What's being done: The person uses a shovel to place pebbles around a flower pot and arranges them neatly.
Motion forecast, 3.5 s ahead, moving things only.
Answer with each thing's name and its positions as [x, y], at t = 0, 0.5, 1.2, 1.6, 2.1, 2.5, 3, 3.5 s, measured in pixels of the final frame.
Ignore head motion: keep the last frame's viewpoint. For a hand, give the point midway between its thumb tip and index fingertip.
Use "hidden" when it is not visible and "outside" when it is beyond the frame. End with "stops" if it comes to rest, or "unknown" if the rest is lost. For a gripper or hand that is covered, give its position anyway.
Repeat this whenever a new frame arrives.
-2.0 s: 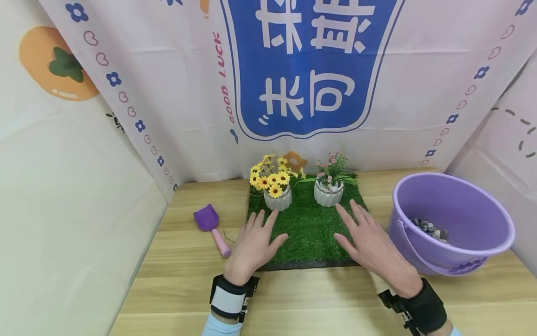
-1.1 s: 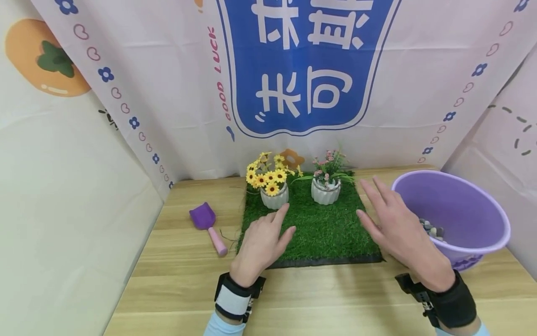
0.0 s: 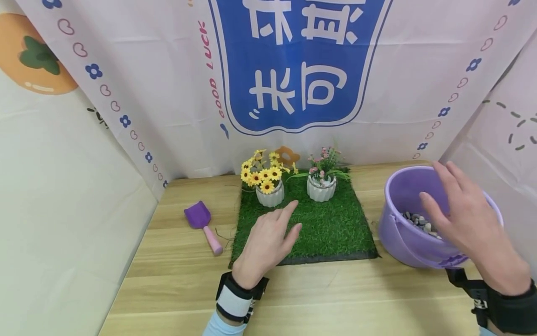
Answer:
left hand: [291, 213] [300, 213] [313, 213] [331, 217] [353, 224] [371, 229] [386, 231] [385, 220]
right hand: [421, 178] [455, 178] [471, 175] [471, 177] [477, 178] [485, 183] [491, 188] [489, 196]

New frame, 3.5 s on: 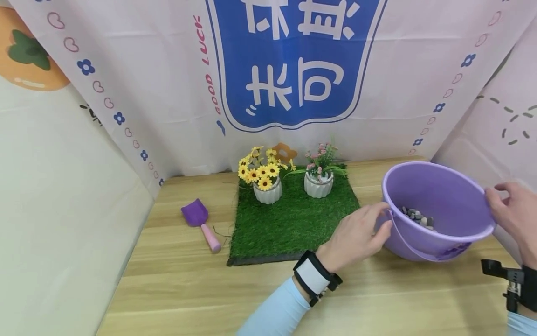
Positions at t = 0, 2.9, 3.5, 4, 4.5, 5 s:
purple plastic bucket of pebbles: [435, 211] [433, 209] [431, 209] [422, 212] [410, 216] [389, 222]
left hand: [382, 215] [383, 214] [371, 210] [357, 211] [343, 210] [322, 211]
right hand: [484, 190] [474, 189] [474, 191] [468, 197] [464, 203] [442, 216]

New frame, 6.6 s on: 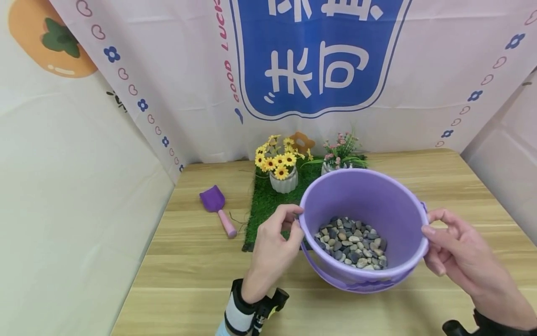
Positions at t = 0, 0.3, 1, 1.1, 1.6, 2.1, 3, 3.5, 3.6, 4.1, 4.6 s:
purple plastic bucket of pebbles: [363, 230] [355, 233] [341, 252] [340, 256] [333, 266] stops
left hand: [293, 217] [286, 221] [271, 229] [271, 231] [266, 238] [265, 242] [266, 246] [266, 248] [266, 248] [252, 246] [226, 227]
right hand: [417, 228] [408, 232] [397, 257] [396, 262] [386, 277] [386, 282] [386, 283] [385, 284] [386, 287] [394, 294] [408, 281]

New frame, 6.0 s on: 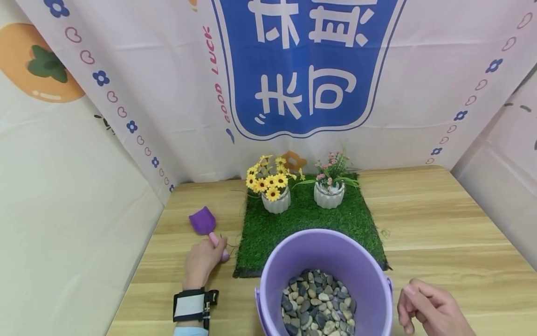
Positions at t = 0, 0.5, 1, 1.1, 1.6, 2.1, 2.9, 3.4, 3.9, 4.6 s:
purple toy shovel with pink handle: [209, 232] [210, 232] [214, 230] [213, 228] [217, 218] [220, 211] [217, 210] [220, 210] [231, 209] [256, 207]
left hand: [213, 247] [211, 247] [211, 248] [212, 247] [212, 241] [216, 237] [214, 241] [218, 245] [229, 249] [250, 251]
right hand: [399, 302] [395, 302] [398, 298] [399, 296] [401, 294] [401, 291] [388, 281] [381, 268] [385, 260] [372, 257]

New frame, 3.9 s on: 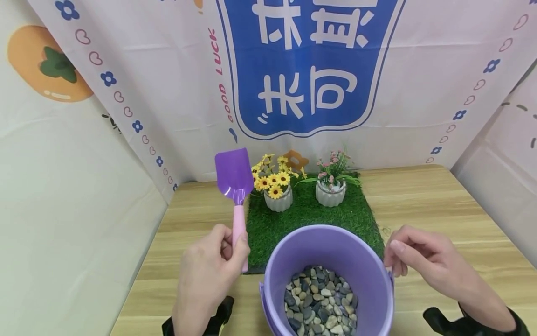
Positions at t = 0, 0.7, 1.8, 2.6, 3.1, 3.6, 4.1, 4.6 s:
purple toy shovel with pink handle: [238, 202] [262, 199] [296, 211] [317, 222] [328, 227] [332, 233] [331, 236] [347, 236]
left hand: [234, 243] [255, 244] [282, 259] [293, 271] [300, 274] [303, 281] [306, 281] [314, 278]
right hand: [385, 253] [373, 250] [335, 240] [317, 251] [318, 260] [314, 262] [310, 266] [317, 265]

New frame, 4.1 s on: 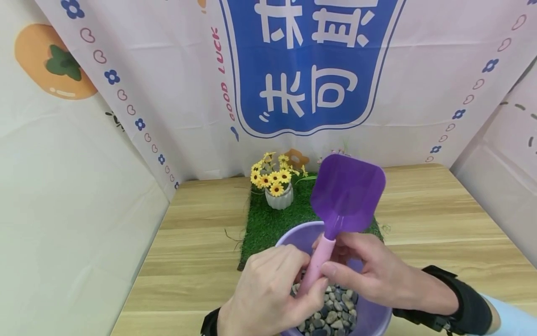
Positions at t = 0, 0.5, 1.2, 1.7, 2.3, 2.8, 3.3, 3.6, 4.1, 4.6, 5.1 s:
purple toy shovel with pink handle: [332, 230] [347, 230] [379, 208] [372, 209] [366, 206] [353, 213] [348, 221] [349, 217] [344, 231] [340, 244] [339, 259]
left hand: [308, 273] [315, 271] [296, 257] [284, 248] [275, 237] [267, 233] [263, 232] [263, 233] [263, 232] [260, 230] [257, 229]
right hand: [312, 259] [318, 258] [348, 229] [348, 236] [351, 234] [355, 235] [346, 232] [350, 233] [353, 243] [347, 254] [354, 269]

